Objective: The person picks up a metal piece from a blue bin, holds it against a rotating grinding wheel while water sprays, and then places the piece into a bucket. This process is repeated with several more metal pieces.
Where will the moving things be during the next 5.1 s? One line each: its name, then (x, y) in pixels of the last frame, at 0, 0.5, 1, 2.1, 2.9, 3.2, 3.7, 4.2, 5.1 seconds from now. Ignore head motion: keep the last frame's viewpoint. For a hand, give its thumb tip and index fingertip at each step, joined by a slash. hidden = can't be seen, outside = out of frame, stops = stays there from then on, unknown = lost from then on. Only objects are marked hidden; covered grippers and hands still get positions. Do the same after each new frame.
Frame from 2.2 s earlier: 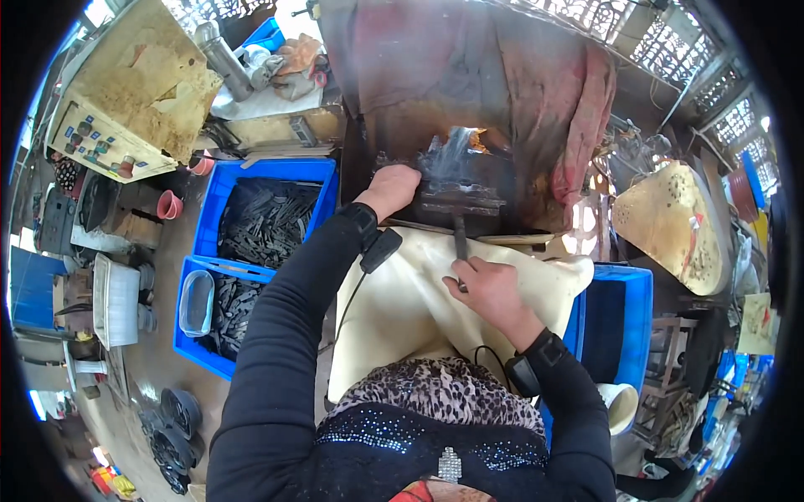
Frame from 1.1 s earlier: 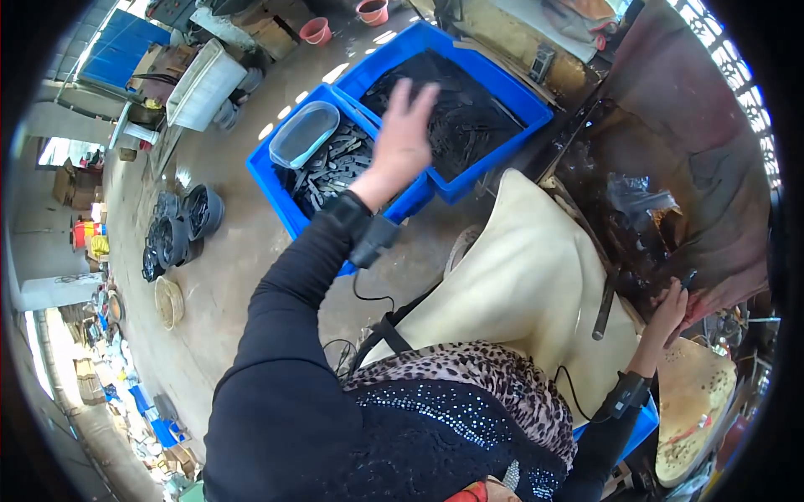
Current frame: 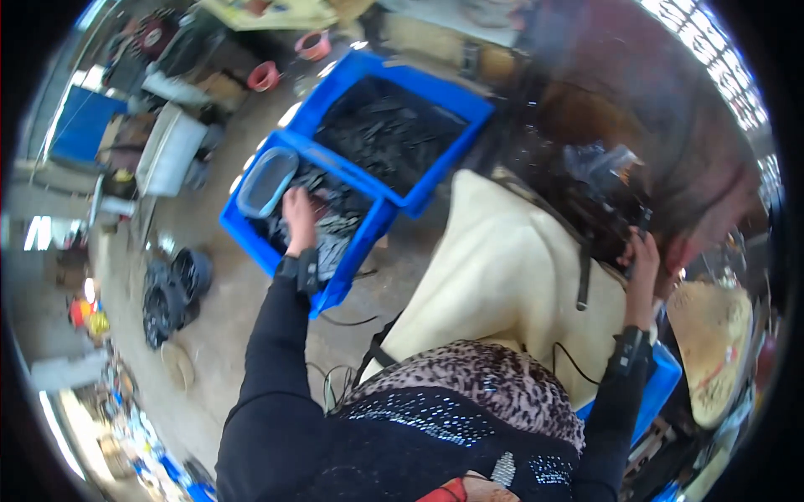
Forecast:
metal clamp fixture with lever handle: (590, 228) (590, 228) (590, 228) (590, 228) (590, 228) (590, 228) (596, 221) (621, 198) (612, 164)
small bunch of dark metal blades: (644, 221) (637, 219) (632, 225) (627, 223) (629, 223) (643, 222) (571, 310) (682, 180) (684, 121)
flat metal blade blank: hidden (437, 111) (599, 175) (588, 187) (592, 192) (589, 188) hidden hidden hidden
left hand: (301, 191)/(307, 191) (436, 106)/(432, 95) (605, 187)/(604, 184) (553, 171)/(572, 175) (560, 174)/(578, 181) (561, 171)/(575, 176) (543, 181)/(556, 170) (555, 188)/(557, 177) (550, 189)/(550, 182)
right hand: (634, 233)/(630, 227) (627, 231)/(622, 229) (622, 232)/(619, 231) (621, 231)/(619, 232) (622, 231)/(620, 230) (633, 230)/(628, 228) (573, 312)/(575, 289) (669, 173)/(676, 161) (680, 127)/(687, 119)

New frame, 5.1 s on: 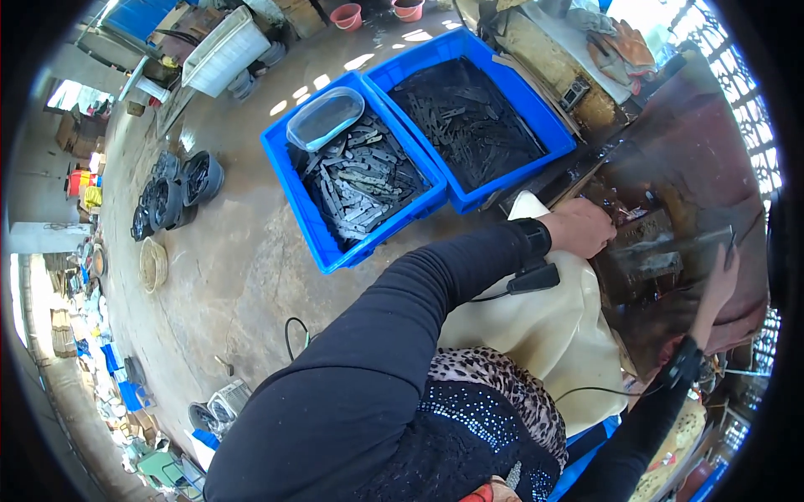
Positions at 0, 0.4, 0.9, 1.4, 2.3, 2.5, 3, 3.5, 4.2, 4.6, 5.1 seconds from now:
small bunch of dark metal blades: (730, 245) (650, 300) (637, 298) (637, 300) (640, 301) (640, 301) (639, 300) (638, 298) (638, 290) (639, 301) (640, 298)
dark metal blade blanks: hidden hidden hidden hidden hidden hidden hidden hidden (484, 117) (495, 110) (549, 142)
left hand: (600, 246)/(602, 239) (585, 238)/(596, 238) (461, 128)/(461, 113) (483, 141)/(486, 117) (487, 171)/(487, 170) (485, 175)/(483, 174) (477, 158)/(472, 153) (468, 166)/(470, 163) (493, 119)/(492, 109) (481, 98)/(482, 98) (536, 108)/(547, 126)
right hand: (725, 248)/(733, 244) (645, 305)/(647, 302) (634, 305)/(636, 305) (634, 307)/(634, 307) unknown

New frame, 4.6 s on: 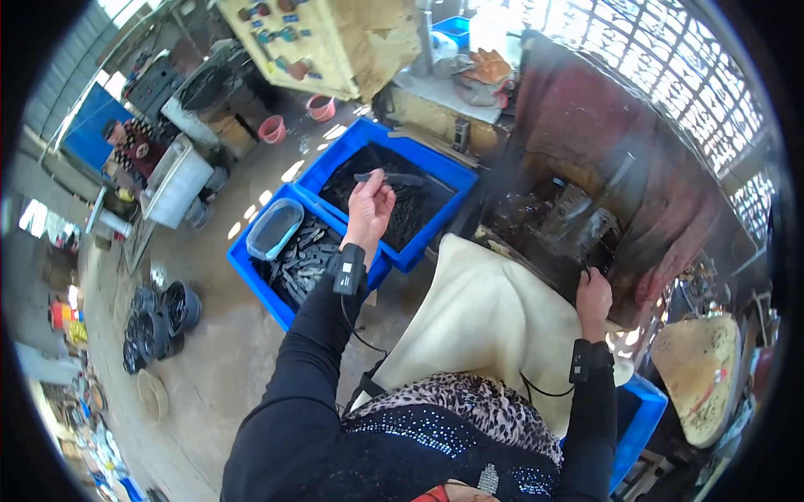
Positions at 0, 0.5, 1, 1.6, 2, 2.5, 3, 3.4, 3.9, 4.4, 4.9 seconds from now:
small bunch of dark metal blades: (587, 267) (586, 264) (620, 231) (627, 181) (629, 151) stops
dark metal blade blanks: (392, 179) (441, 185) (509, 191) hidden hidden hidden hidden hidden hidden hidden hidden
left hand: (377, 175)/(379, 175) (420, 163)/(435, 173) (509, 197)/(513, 200) (515, 221)/(519, 213) (518, 227)/(535, 213) (519, 231)/(524, 230) (518, 235)/(522, 233) (517, 234)/(520, 234) (518, 234)/(519, 234) stops
right hand: (585, 273)/(588, 278) (584, 271)/(587, 276) (615, 235)/(619, 240) (623, 151)/(635, 149) stops

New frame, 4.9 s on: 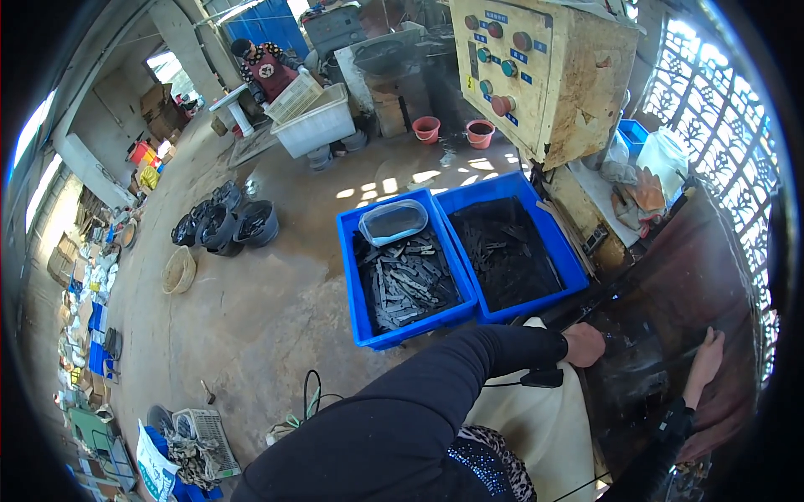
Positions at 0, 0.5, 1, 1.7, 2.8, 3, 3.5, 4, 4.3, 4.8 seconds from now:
metal clamp fixture with lever handle: (648, 363) (649, 360) (642, 395) (603, 408) stops
small bunch of dark metal blades: (715, 334) (714, 331) (704, 369) (548, 447) (639, 411) (648, 420) (631, 421) stops
dark metal blade blanks: hidden hidden hidden (611, 325) (632, 389) (636, 373) (615, 374) stops
left hand: (587, 355)/(585, 353) (586, 354)/(584, 351) (593, 357)/(589, 357) (602, 354)/(603, 353) (610, 398)/(622, 395) (612, 379)/(626, 376) (610, 361)/(621, 369) (605, 362)/(612, 372) stops
right hand: (712, 328)/(714, 333) (712, 327)/(714, 332) (700, 364)/(702, 367) (551, 457)/(565, 444) (636, 409)/(639, 405) (634, 421)/(636, 413) (623, 432)/(625, 433) stops

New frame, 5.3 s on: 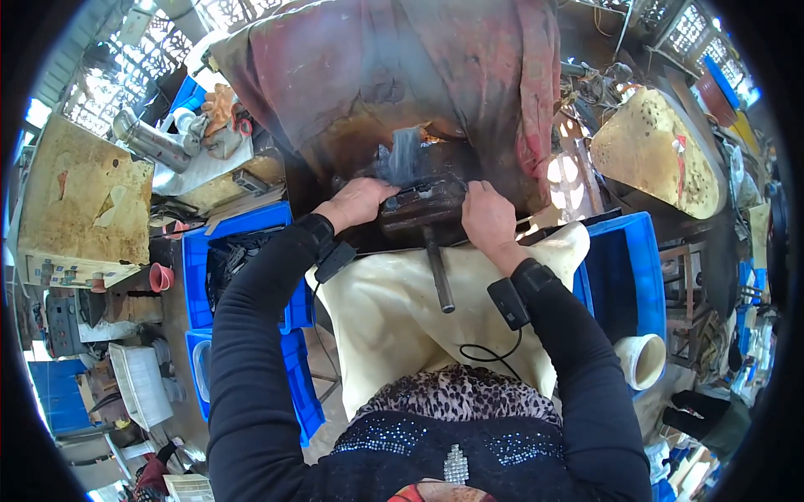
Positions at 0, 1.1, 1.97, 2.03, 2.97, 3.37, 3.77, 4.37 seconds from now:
metal clamp fixture with lever handle: (425, 217) (425, 217) (389, 139) (381, 137) (394, 144) (400, 147) (400, 147) (406, 139)
small bunch of dark metal blades: (462, 184) hidden (469, 157) (465, 156) (463, 167) (462, 171) (472, 108) (388, 50)
dark metal blade blanks: (400, 190) hidden (355, 73) (343, 66) (292, 189) (276, 245) hidden hidden
left hand: (380, 202)/(397, 194) (399, 232)/(426, 215) (366, 79)/(363, 65) (354, 68)/(351, 55) (280, 174)/(273, 152) (283, 246)/(276, 230) (348, 211)/(347, 200) (352, 212)/(352, 215)
right hand: (468, 197)/(474, 197) (467, 201)/(469, 198) (461, 187)/(465, 182) (457, 187)/(460, 181) (419, 208)/(415, 201) (470, 186)/(475, 183) (458, 124)/(475, 122) (381, 61)/(400, 48)

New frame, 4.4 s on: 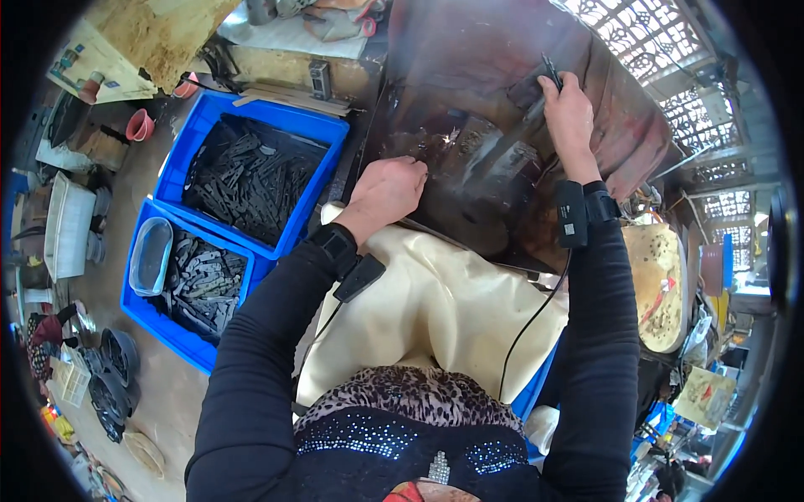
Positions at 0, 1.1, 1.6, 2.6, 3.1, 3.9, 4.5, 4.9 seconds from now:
metal clamp fixture with lever handle: (502, 147) (481, 223) (478, 224) (478, 224) (478, 224) (478, 224) (486, 228) (490, 233)
small bunch of dark metal blades: (551, 73) (460, 319) (508, 318) (544, 246) (545, 247) (528, 263) (454, 320) (463, 316)
right hand: (542, 76)/(558, 78) (475, 302)/(481, 294) (501, 303)/(508, 291) (541, 246)/(544, 243) (542, 247)/(545, 244) (521, 262)/(526, 253) (460, 326)/(465, 302) (461, 322)/(469, 298)

